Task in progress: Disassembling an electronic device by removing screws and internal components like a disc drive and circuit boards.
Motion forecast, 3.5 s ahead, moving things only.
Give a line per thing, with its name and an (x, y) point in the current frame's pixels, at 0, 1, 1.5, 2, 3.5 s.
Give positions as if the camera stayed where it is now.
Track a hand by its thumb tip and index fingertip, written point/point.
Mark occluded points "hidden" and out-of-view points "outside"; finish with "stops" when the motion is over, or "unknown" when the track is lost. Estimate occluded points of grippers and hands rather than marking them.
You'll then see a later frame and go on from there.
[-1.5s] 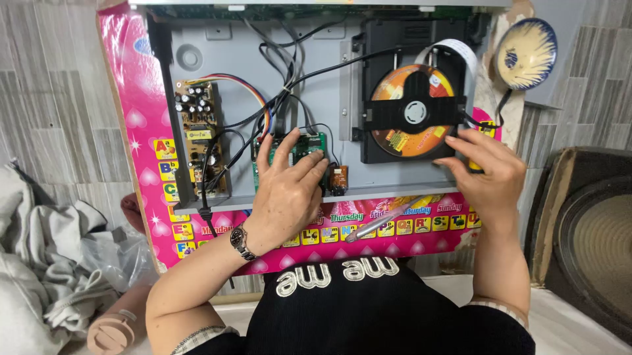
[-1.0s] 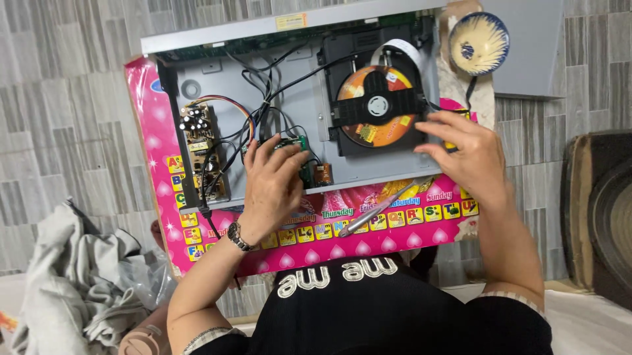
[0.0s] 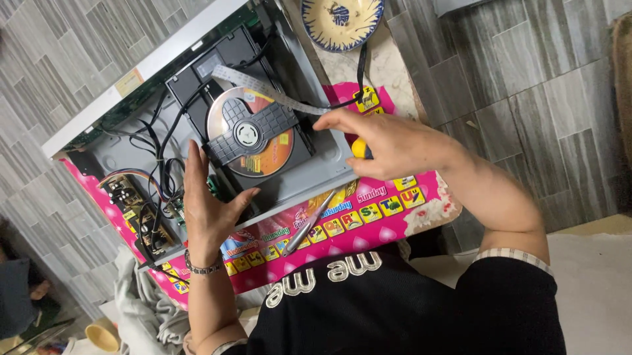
black disc drive with orange disc: (240, 116) (240, 113) (244, 115) (247, 115) (256, 121)
left hand: (264, 190)/(190, 138) (261, 189)/(197, 138) (256, 189)/(196, 135) (215, 158)/(196, 134) (228, 161)/(200, 132)
right hand: (358, 163)/(326, 126) (355, 162)/(328, 137) (362, 162)/(333, 140) (367, 159)/(316, 128) (368, 156)/(324, 146)

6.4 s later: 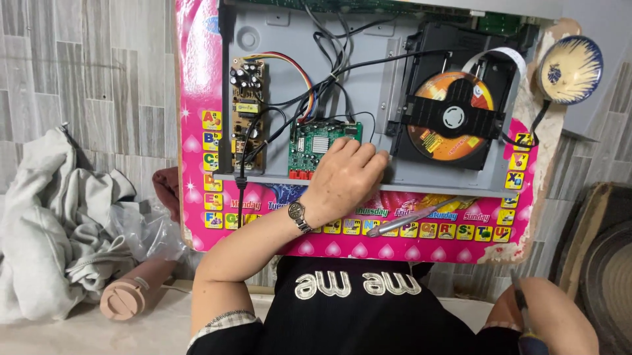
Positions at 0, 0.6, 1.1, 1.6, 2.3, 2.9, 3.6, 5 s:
black disc drive with orange disc: (452, 101) (462, 103) (464, 105) (485, 139) outside (406, 252) (442, 237) (609, 156)
yellow and dark blue screwdriver: (526, 325) (509, 148) (510, 154) (511, 160) outside (511, 206) (527, 228) hidden
left hand: (384, 160)/(385, 155) (384, 159)/(391, 144) (409, 170)/(452, 88) (419, 192)/(491, 97) (403, 94)/(402, 72) (283, 153)/(295, 92) (308, 156)/(307, 93) (366, 209)/(349, 186)
right hand: outside (471, 166)/(502, 100) (462, 168)/(489, 93) (473, 197)/(498, 120) (626, 239)/outside (448, 223)/(463, 128) (448, 268)/(489, 157) (502, 165)/(531, 158)

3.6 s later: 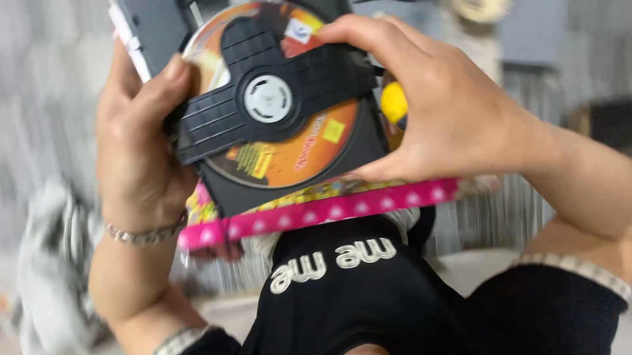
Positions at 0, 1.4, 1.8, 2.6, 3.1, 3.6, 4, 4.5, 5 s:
black disc drive with orange disc: (265, 91) (533, 63) (517, 69) stops
yellow and dark blue screwdriver: (395, 104) hidden hidden (570, 150) (565, 95) (528, 94) (530, 101) (523, 82) (534, 86)
left hand: (182, 76)/(173, 23) (321, 167)/(301, 148) (316, 155)/(304, 153) (321, 160)/(305, 157) stops
right hand: (356, 170)/(328, 36) (463, 111)/(489, 97) (452, 122)/(470, 107) (578, 115)/(588, 107) (625, 65)/(619, 78) (554, 73)/(558, 68) (525, 88)/(558, 73) (515, 77)/(557, 59) (545, 77)/(591, 75)

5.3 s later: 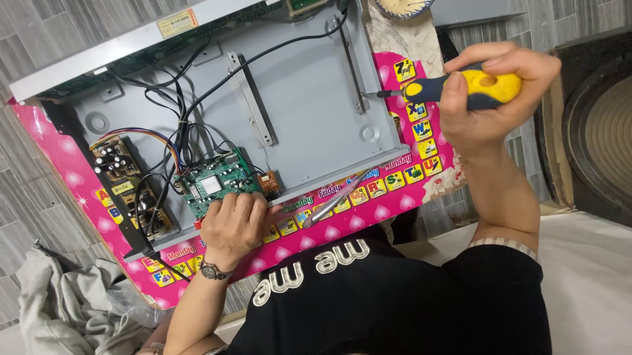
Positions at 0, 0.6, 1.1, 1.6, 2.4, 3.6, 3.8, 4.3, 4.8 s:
yellow and dark blue screwdriver: (452, 89) (454, 75) (463, 60) (451, 41) (413, 70) (411, 64) (405, 62) (411, 63) (424, 67)
right hand: (458, 73)/(499, 66) (464, 50)/(498, 42) (485, 27)/(515, 21) (458, 9)/outside (396, 66)/(413, 47) (384, 79)/(415, 44) (392, 69)/(405, 37) (407, 70)/(419, 47) (429, 77)/(438, 48)

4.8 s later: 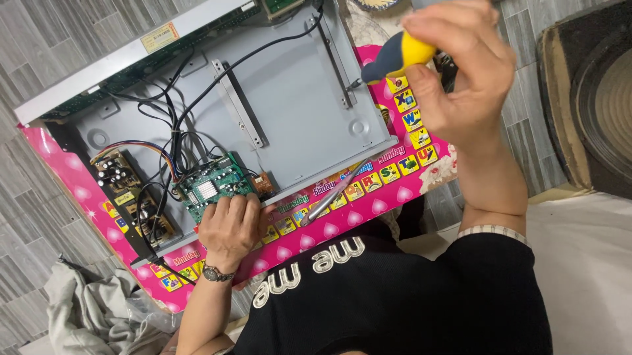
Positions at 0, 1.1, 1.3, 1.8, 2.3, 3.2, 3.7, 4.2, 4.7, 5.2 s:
yellow and dark blue screwdriver: (393, 57) (400, 75) (391, 80) (388, 83) (381, 82) (367, 58) (374, 58) (372, 55) (372, 65) (371, 62)
left hand: (269, 197)/(254, 197) (267, 202)/(253, 207) (265, 201)/(252, 206) (265, 200)/(250, 201) (265, 201)/(248, 200) (363, 91)/(362, 40) (359, 90)/(375, 30) (370, 92)/(379, 30) (382, 103)/(372, 46) (364, 93)/(374, 40)
right hand: (400, 67)/(404, 37) (410, 77)/(430, 47) (394, 97)/(416, 58) (376, 106)/(401, 61) (366, 109)/(389, 64) (345, 101)/(359, 46) (359, 80)/(360, 43) (366, 74)/(372, 30) (339, 97)/(364, 42) (345, 83)/(366, 45)

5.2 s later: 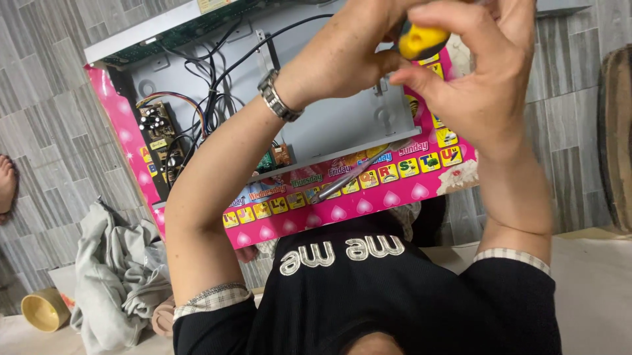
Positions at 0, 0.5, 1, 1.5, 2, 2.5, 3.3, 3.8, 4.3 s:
yellow and dark blue screwdriver: (421, 39) (413, 25) (423, 25) (437, 25) (471, 32) (481, 40) (497, 43) (504, 39) (447, 53)
left hand: (409, 76)/(427, 21) (409, 67)/(419, 9) (368, 66)/(390, 36) (373, 74)/(373, 66) (382, 59)/(379, 58) (380, 56)/(368, 56) (383, 57)/(373, 58) (384, 57)/(382, 54) (349, 101)/(357, 49)
right hand: (391, 60)/(418, 20) (385, 60)/outside (420, 42)/outside (436, 32)/outside (463, 43)/(489, 1) (468, 48)/(502, 10) (485, 53)/(525, 10) (495, 47)/(551, 3) (438, 58)/(468, 19)

